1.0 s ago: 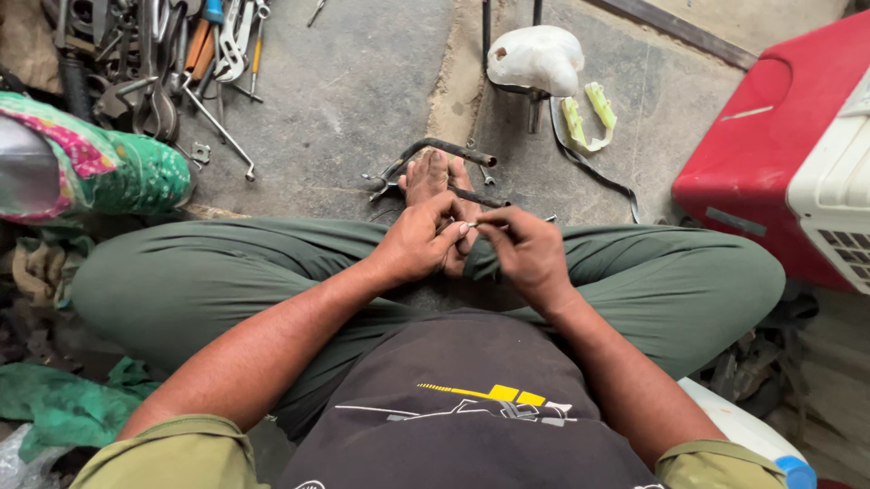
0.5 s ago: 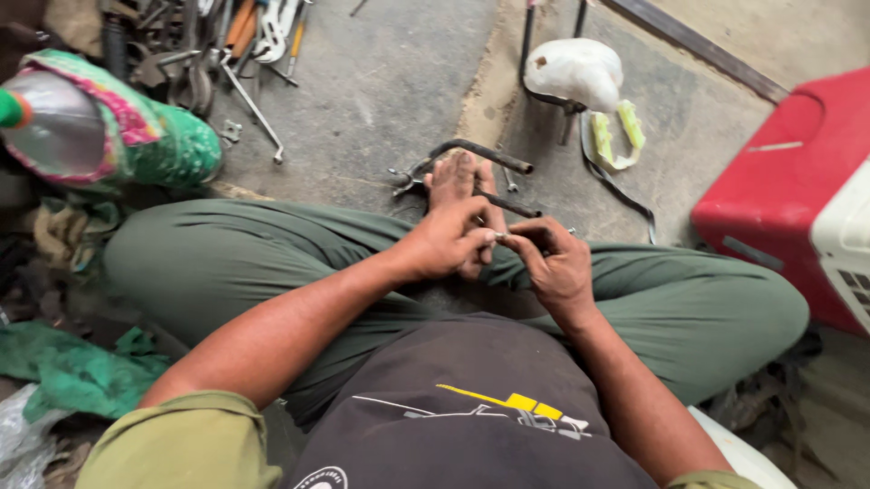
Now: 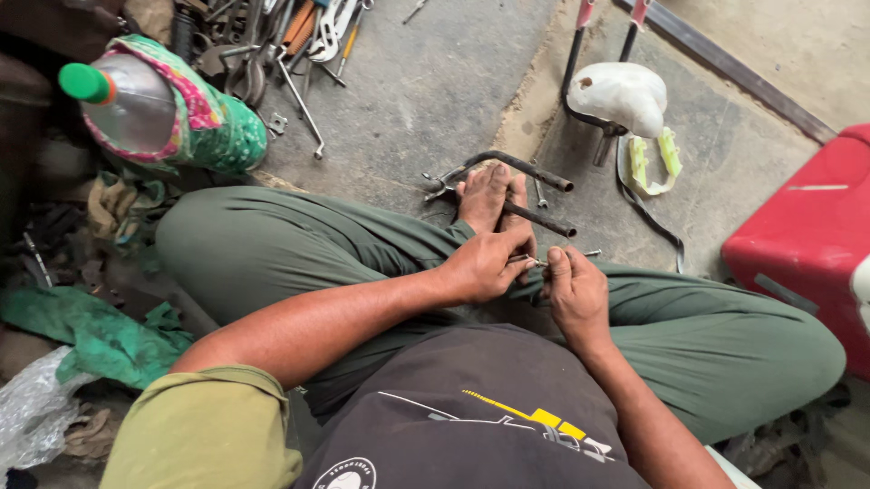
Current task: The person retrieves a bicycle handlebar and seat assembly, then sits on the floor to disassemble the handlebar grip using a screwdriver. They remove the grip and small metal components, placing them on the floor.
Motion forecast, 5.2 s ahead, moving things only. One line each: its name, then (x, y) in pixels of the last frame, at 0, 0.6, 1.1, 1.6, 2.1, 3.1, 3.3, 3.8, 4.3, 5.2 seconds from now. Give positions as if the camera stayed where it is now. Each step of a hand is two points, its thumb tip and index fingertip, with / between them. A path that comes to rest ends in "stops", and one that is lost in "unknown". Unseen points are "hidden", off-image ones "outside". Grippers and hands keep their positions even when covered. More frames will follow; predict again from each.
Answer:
black U-shaped metal tube frame: (495, 177) (495, 177) (495, 177) (495, 177) (498, 175) (543, 135) (583, 148) (587, 192) (586, 165) (497, 107)
small purple screwdriver: (522, 259) (522, 262) (524, 263) hidden hidden (402, 169) stops
left hand: (532, 261)/(528, 252) (525, 267)/(524, 256) (527, 267)/(525, 256) (512, 255)/(504, 239) (421, 140)/(414, 126) (499, 179)/(506, 190) (493, 185)/(507, 239) (452, 313)/(474, 357) (463, 308)/(469, 324) (504, 151)/(481, 147)
right hand: (554, 250)/(551, 272) (547, 257)/(549, 253) (547, 256)/(541, 246) (569, 261)/(567, 253) (531, 238)/(543, 198) (591, 183)/(546, 171) (637, 228)/(561, 214) (693, 351)/(582, 356) (676, 308)/(583, 327) (502, 185)/(487, 202)

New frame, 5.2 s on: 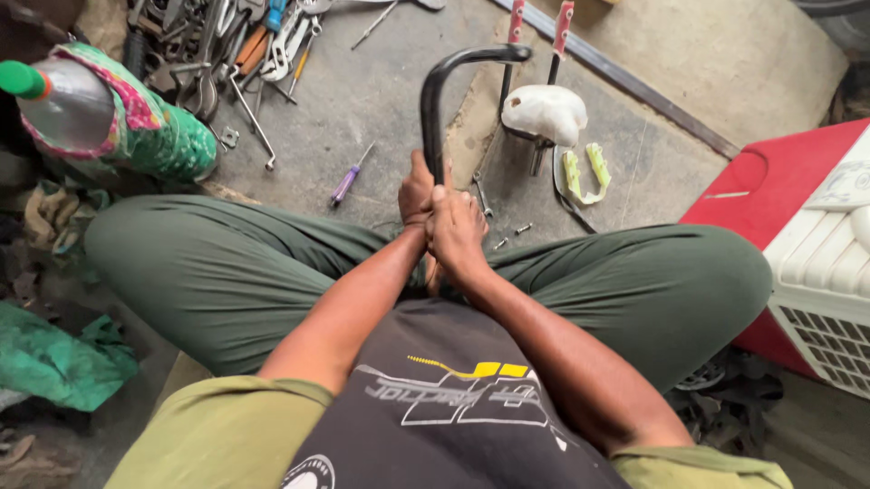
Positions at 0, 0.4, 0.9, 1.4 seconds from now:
left hand: (449, 164)/(428, 161) (438, 166)/(422, 153) (442, 156)/(428, 147) (412, 171)/(406, 180)
right hand: (441, 190)/(431, 208) (440, 189)/(433, 216) (453, 183)/(441, 207) (483, 144)/(469, 153)

